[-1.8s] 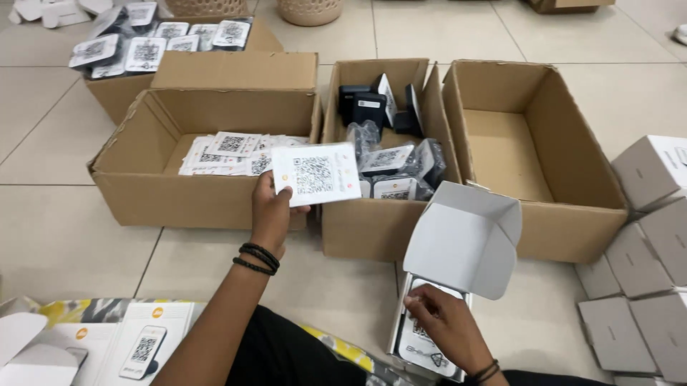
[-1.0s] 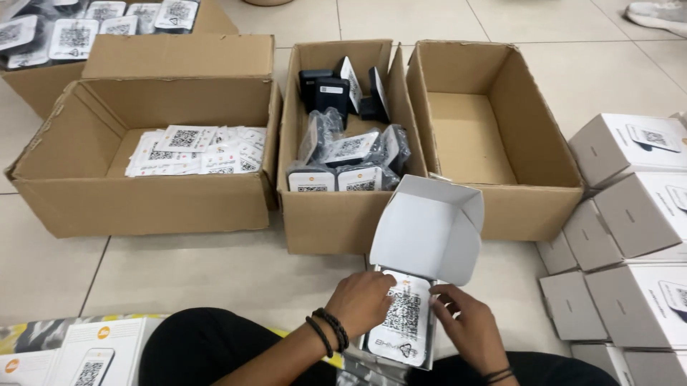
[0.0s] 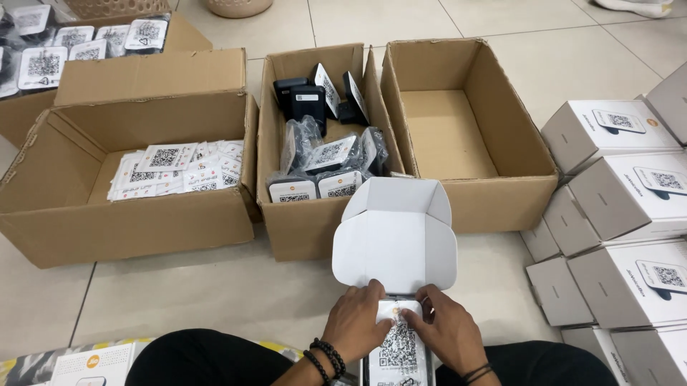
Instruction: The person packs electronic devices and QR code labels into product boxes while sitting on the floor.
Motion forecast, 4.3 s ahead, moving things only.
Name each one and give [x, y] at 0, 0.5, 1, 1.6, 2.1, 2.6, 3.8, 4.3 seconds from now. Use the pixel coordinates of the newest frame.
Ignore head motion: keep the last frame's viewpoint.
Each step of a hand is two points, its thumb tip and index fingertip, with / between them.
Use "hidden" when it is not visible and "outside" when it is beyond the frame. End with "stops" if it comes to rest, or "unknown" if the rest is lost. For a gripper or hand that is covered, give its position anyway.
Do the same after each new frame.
plastic-wrapped QR speaker device: [397, 347] [401, 345] [355, 108] [312, 135] stops
white product box: [396, 306] [409, 292] [409, 292] [409, 292] [399, 292] [410, 327] [327, 326] outside
left hand: [389, 322]/[378, 298] [386, 294]/[388, 282] [362, 236]/[363, 231] [370, 241]/[367, 234] [369, 253]/[364, 239] [374, 327]/[371, 286] [270, 307]/[273, 260] outside
right hand: [404, 312]/[421, 302] [415, 331]/[414, 316] [377, 97]/[385, 102] [333, 126]/[349, 103] [459, 265]/[475, 249] [436, 323]/[446, 297] [377, 312]/[369, 255] outside

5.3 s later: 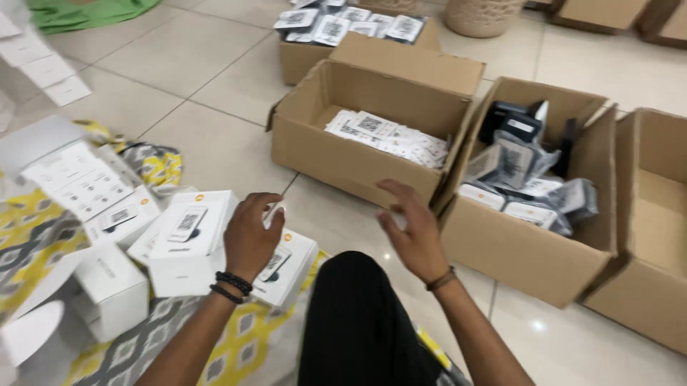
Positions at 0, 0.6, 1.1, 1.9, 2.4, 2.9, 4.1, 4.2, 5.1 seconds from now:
white product box: outside outside outside [626, 367] [560, 346] [560, 357] [561, 341] stops
white QR code card: hidden hidden hidden hidden hidden [563, 382] [530, 334] [515, 304] [444, 152]
left hand: [282, 212]/[280, 201] outside outside [595, 354]/[576, 325] [533, 322]/[517, 320] [511, 324]/[511, 319] [499, 334]/[498, 330] [489, 304]/[487, 298] [520, 286]/[519, 284]
right hand: [380, 214]/[383, 186] outside outside outside outside/[545, 345] outside [541, 371]/[573, 357] [536, 342]/[541, 329] [555, 286]/[548, 269]

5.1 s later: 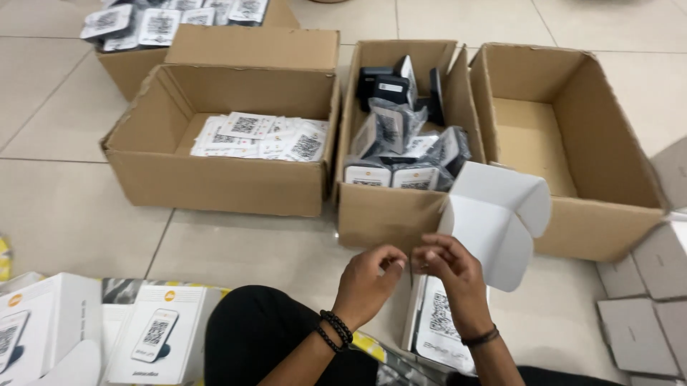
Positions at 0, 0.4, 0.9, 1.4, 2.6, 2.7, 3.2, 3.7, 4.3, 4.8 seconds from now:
white product box: [456, 289] [468, 297] [454, 316] [459, 319] [453, 299] [453, 297] [456, 282] [451, 325] [444, 334] [189, 338]
plastic-wrapped QR speaker device: [442, 322] [460, 325] [456, 353] [461, 377] [440, 106] [434, 111] stops
left hand: [400, 266]/[400, 262] [442, 304]/[444, 273] [446, 311]/[438, 302] [437, 285]/[438, 280] [459, 333]/[457, 324] [458, 334]/[455, 326] [439, 239]/[418, 210] [389, 246]/[426, 254] [428, 302]/[400, 275] [159, 312]/[127, 264]
right hand: [429, 253]/[422, 238] [465, 317]/[475, 292] [451, 341]/[474, 299] [466, 364]/[474, 337] [452, 102]/[475, 84] [443, 109]/[462, 90] [539, 193]/[541, 181] [528, 338]/[509, 293] [471, 322]/[476, 298] [257, 294]/[255, 230]

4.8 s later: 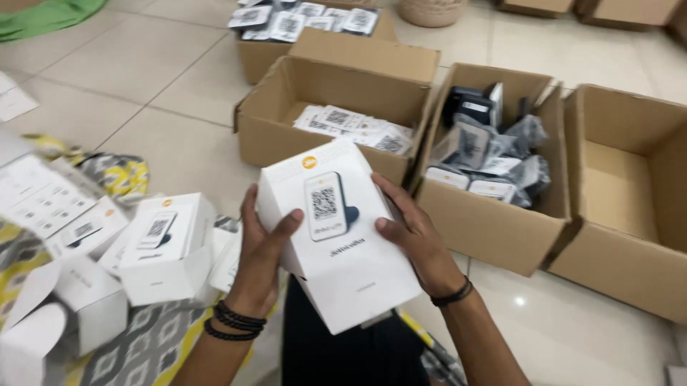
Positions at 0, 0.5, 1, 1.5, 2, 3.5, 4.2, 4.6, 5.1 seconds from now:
white product box: [338, 231] [103, 365] [95, 324] [66, 327] hidden hidden hidden hidden hidden
white product box: outside outside outside outside outside outside [492, 337] [515, 351] [504, 342]
left hand: [301, 219]/[269, 187] [52, 371]/[55, 353] [50, 339]/[29, 359] [246, 224]/[233, 201] [685, 323]/outside [684, 378]/[654, 359] [454, 339]/[441, 331] [451, 364]/[453, 377] outside/[550, 375]
right hand: [375, 223]/[374, 182] [122, 348]/[137, 302] [155, 336]/[161, 298] [385, 216]/[386, 195] outside outside [503, 367]/[509, 333] [563, 360]/[539, 340] [595, 352]/[560, 336]

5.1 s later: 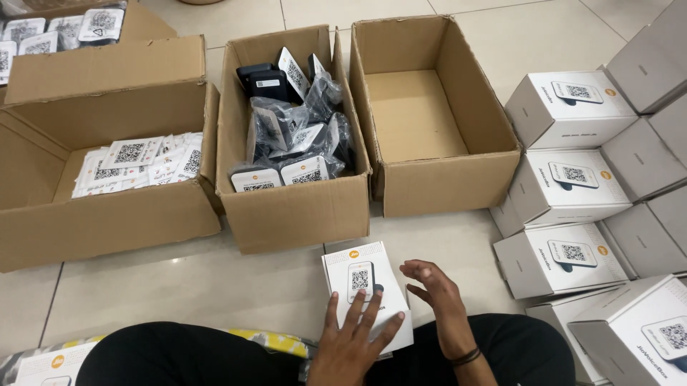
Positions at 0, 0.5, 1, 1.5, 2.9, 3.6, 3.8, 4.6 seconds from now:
white product box: [365, 298] [356, 287] [356, 277] [361, 276] [361, 276] [359, 270] [357, 276] [357, 260]
white QR code card: hidden [366, 315] [366, 315] [366, 318] [190, 166] stops
plastic-wrapped QR speaker device: hidden [341, 278] [341, 278] [341, 278] [341, 278] [366, 300] [365, 310] [361, 297]
left hand: [391, 353]/[399, 311] [330, 262]/[332, 216] [312, 202]/[298, 181] [354, 327]/[348, 272] [264, 223]/[270, 218] [355, 282]/[346, 258] [360, 284]/[347, 268] [352, 262]/[347, 248]
right hand: [427, 268]/[407, 265] [389, 293]/[390, 273] [393, 315]/[405, 298] [366, 331]/[388, 265] [310, 215]/[305, 204] [372, 293]/[380, 254] [370, 301]/[380, 254] [377, 299]/[377, 277]

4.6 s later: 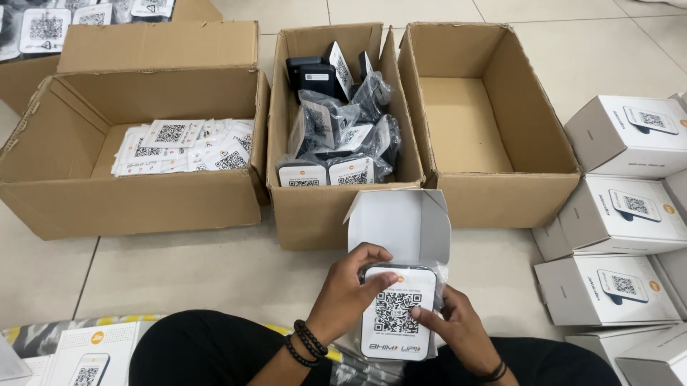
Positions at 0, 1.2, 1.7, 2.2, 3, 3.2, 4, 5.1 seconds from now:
white product box: [399, 273] [394, 271] [399, 286] [408, 320] [343, 267] [38, 285] outside hidden
plastic-wrapped QR speaker device: [398, 312] [359, 84] stops
left hand: [396, 276]/[388, 260] [362, 227]/[353, 212] [368, 271]/[350, 223] [346, 325]/[363, 274] [245, 292]/[246, 250] outside/[2, 314] outside [590, 274]/[585, 241]
right hand: [411, 315]/[410, 290] [422, 110]/[435, 79] [447, 267]/[458, 243] [446, 324]/[445, 290] [359, 301]/[365, 251] [145, 341]/[151, 268] outside [641, 301]/[664, 291]

